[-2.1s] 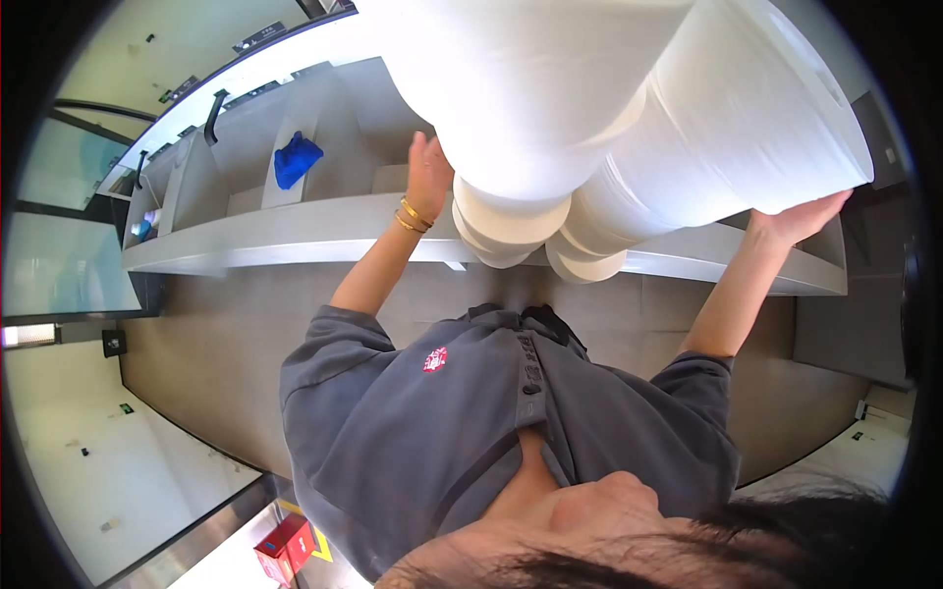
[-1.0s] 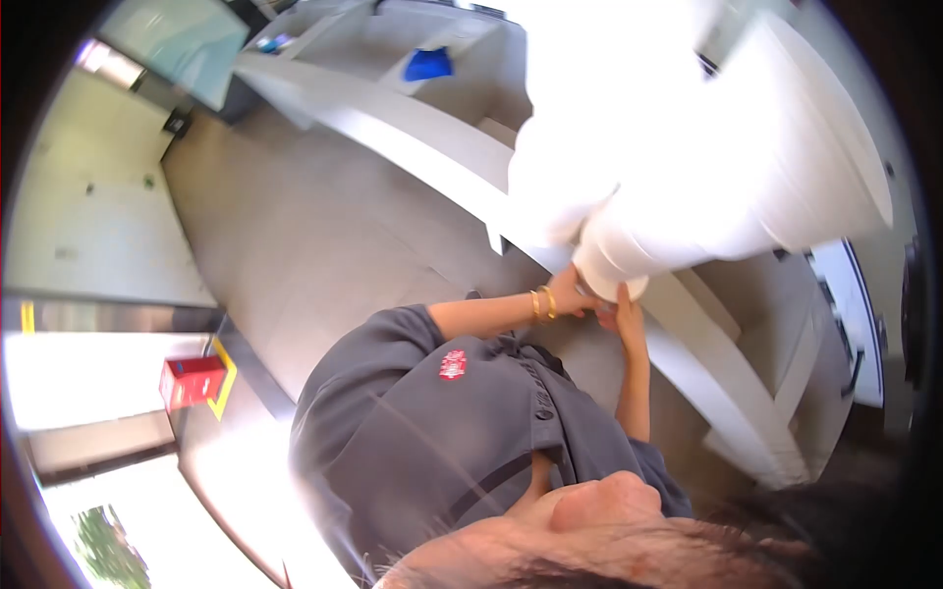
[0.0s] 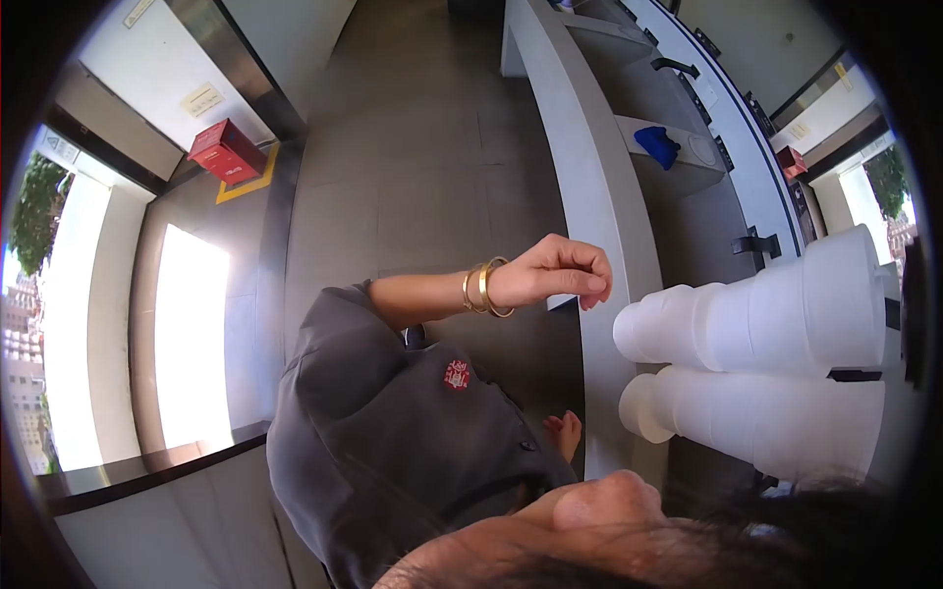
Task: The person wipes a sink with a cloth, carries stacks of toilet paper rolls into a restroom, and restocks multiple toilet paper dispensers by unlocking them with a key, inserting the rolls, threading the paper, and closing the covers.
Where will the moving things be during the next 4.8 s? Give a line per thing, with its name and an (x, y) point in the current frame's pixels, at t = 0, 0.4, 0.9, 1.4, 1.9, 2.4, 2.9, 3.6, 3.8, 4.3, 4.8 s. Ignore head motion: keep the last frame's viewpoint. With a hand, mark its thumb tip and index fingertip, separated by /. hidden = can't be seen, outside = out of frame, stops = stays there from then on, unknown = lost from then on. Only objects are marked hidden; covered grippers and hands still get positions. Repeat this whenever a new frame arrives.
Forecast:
left hand: (597, 279)/(602, 298) (85, 243)/(99, 207) (123, 199)/(140, 177) (103, 195)/(106, 165) (80, 214)/(83, 194) (74, 195)/(76, 184) (90, 186)/(90, 182) (123, 169)/(127, 169) (127, 184)/(129, 187) (138, 162)/(138, 164) (163, 92)/(166, 92)
right hand: (569, 414)/(568, 410) (443, 268)/(445, 267) (358, 222)/(360, 224) (265, 167)/(267, 169) (215, 199)/(217, 200) (192, 192)/(194, 192) (159, 182)/(160, 183) (151, 169)/(153, 170) (149, 155)/(150, 156) (153, 139)/(154, 140) (168, 118)/(170, 120)

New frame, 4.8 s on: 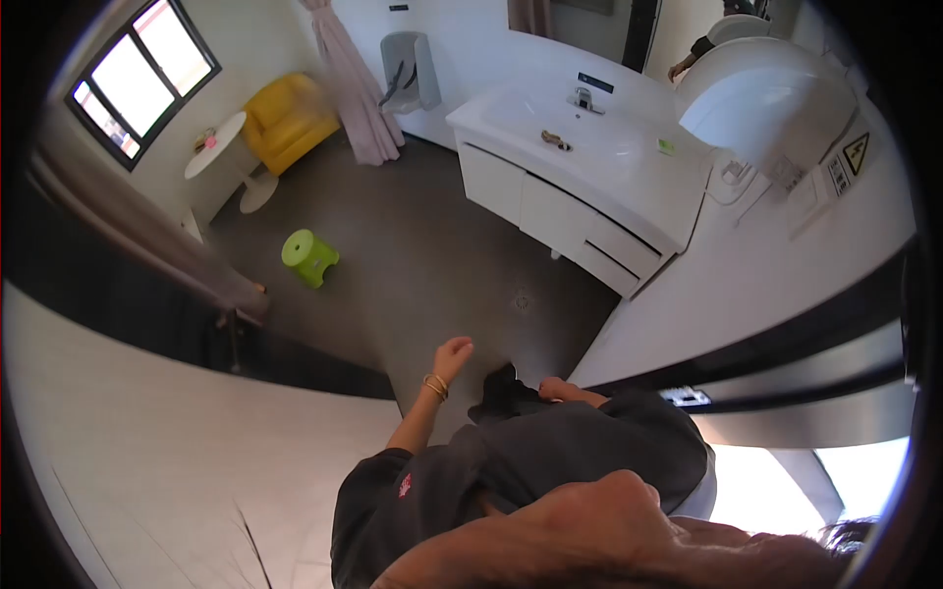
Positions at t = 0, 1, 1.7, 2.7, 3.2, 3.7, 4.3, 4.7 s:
crumpled brownish scrap of trash: (556, 140) (554, 128) (557, 134) (560, 58) (546, 101) (529, 153) (495, 312) (459, 458)
small dispenser key: hidden hidden hidden hidden (552, 20) (548, 134) (498, 329) (438, 520)
mirrored cabinet door: (597, 27) (597, 27) outside outside outside outside outside outside
left hand: (470, 344)/(470, 339) (495, 107)/(498, 107) (603, 43)/(613, 51) (468, 60)/(471, 66) (467, 60)/(469, 65) (548, 48)/(560, 64) (491, 349)/(496, 373) (461, 459)/(458, 468)
right hand: (542, 394)/(543, 395) (545, 133)/(549, 119) (564, 120)/(565, 123) (550, 53)/(551, 57) (550, 24)/(553, 26) (550, 134)/(546, 140) (505, 376)/(505, 369) (429, 518)/(435, 513)

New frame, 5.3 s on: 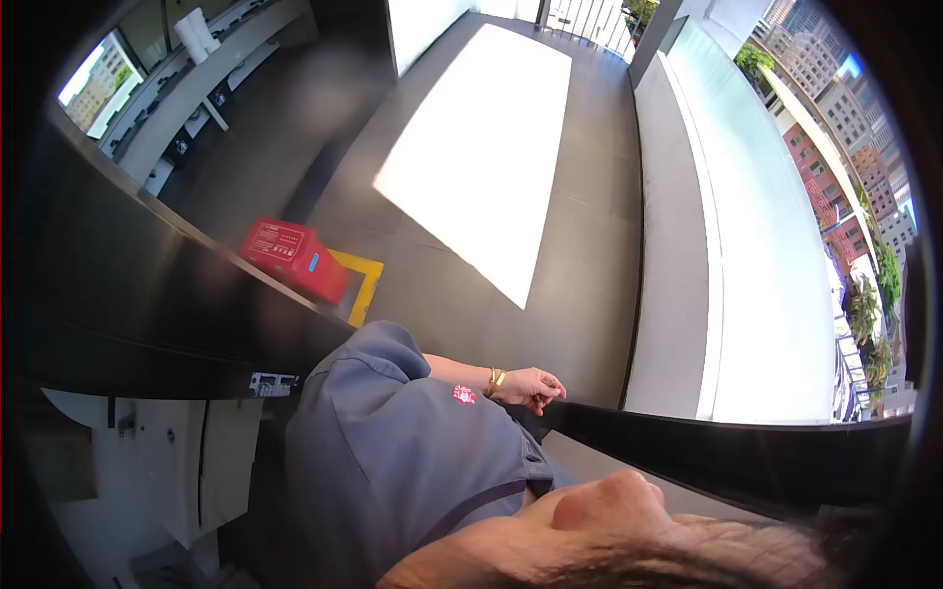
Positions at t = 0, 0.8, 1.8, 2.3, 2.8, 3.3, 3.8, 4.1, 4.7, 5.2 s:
crumpled brownish scrap of trash: hidden hidden hidden hidden hidden (208, 69) (188, 74) (178, 78) (161, 83) (144, 103)
small dispenser key: hidden hidden (319, 72) (262, 69) (228, 68) (205, 68) hidden hidden hidden hidden
left hand: (561, 390)/(556, 397) (466, 197)/(473, 198) (318, 72)/(321, 75) (259, 68)/(262, 70) (230, 71)/(232, 72) (202, 69)/(204, 69) (185, 73)/(187, 73) (180, 77)/(181, 79) (161, 119)/(163, 120) (160, 130)/(161, 132)
right hand: (553, 462)/(546, 462) (575, 203)/(571, 205) (320, 70)/(320, 72) (266, 67)/(266, 70) (232, 73)/(232, 78) (208, 70)/(207, 72) (188, 74)/(188, 77) (181, 79)/(181, 82) (161, 82)/(160, 84) (143, 103)/(143, 103)

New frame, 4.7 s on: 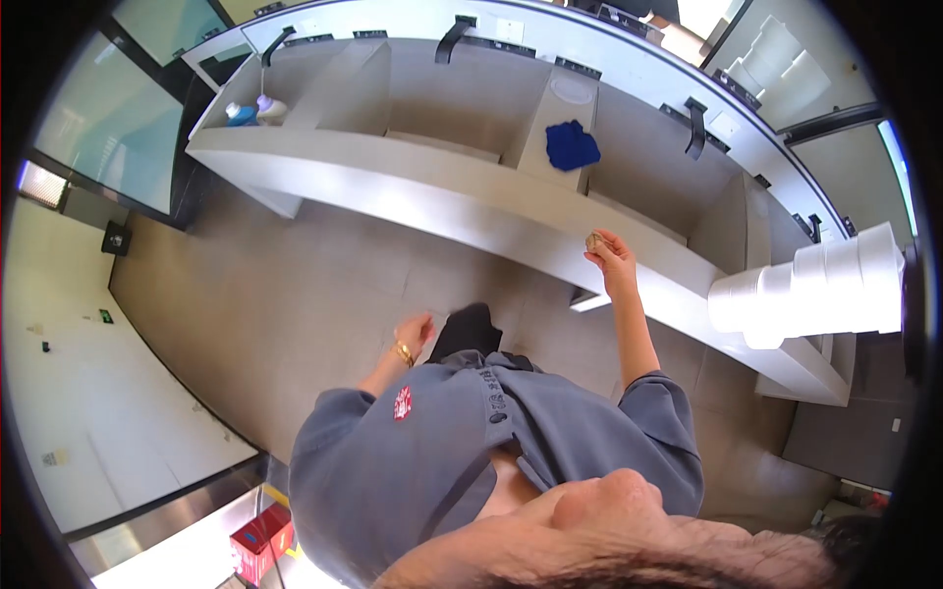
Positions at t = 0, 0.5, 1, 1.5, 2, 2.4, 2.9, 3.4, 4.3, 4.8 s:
blue cloth: (572, 146) (572, 146) (572, 146) (572, 146) (555, 141) (544, 177) (530, 177) (538, 179) (546, 186) (546, 186)
crumpled brownish scrap of trash: (594, 243) (571, 110) hidden hidden hidden hidden hidden hidden hidden hidden
small dispenser key: hidden hidden (435, 316) (436, 308) (418, 302) (403, 295) (381, 287) hidden hidden hidden
left hand: (426, 314)/(429, 318) (393, 320)/(392, 325) (431, 303)/(429, 313) (433, 298)/(432, 306) (407, 306)/(406, 313) (381, 282)/(385, 285) (369, 290)/(374, 286) (369, 321)/(373, 323) (538, 245)/(536, 250) (678, 219)/(677, 222)
right hand: (598, 240)/(596, 232) (572, 106)/(573, 106) (562, 87)/(563, 86) (565, 91)/(567, 87) (558, 120)/(562, 124) (533, 172)/(540, 159) (521, 152)/(527, 146) (531, 169)/(540, 163) (648, 291)/(655, 284) (717, 342)/(708, 336)

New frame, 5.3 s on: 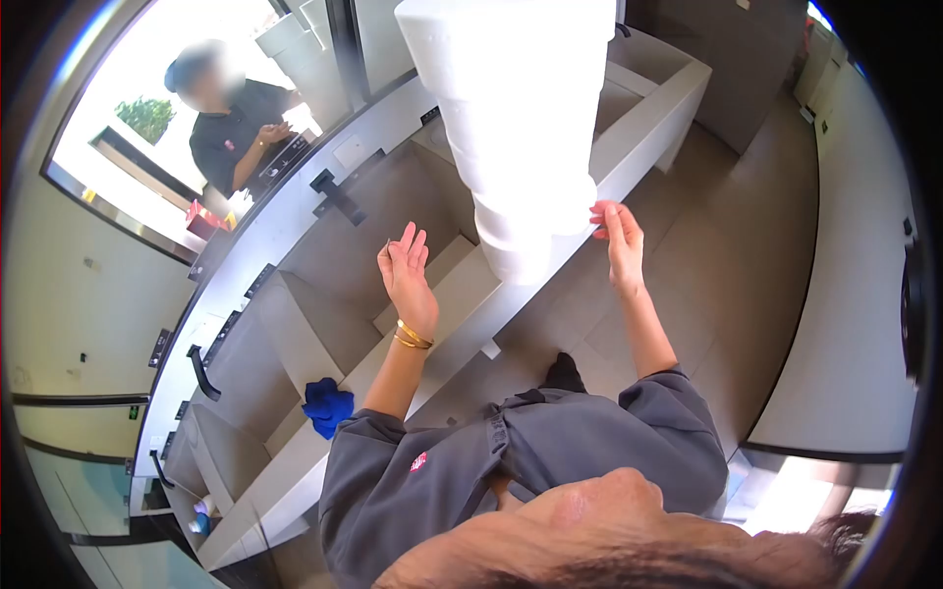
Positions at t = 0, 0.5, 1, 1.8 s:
stack of white toilet paper rolls: (508, 110) (484, 93) (484, 86) (326, 349)
stack of white toilet paper rolls: (584, 103) (572, 48) (572, 33) (460, 135)
small dispenser key: (389, 244) (423, 153) hidden hidden
left hand: (393, 251)/(403, 245) (431, 158)/(435, 150) (440, 136)/(444, 134) (332, 411)/(323, 383)
right hand: (612, 208)/(597, 207) (598, 97)/(556, 73) (597, 98)/(557, 72) (550, 240)/(480, 181)

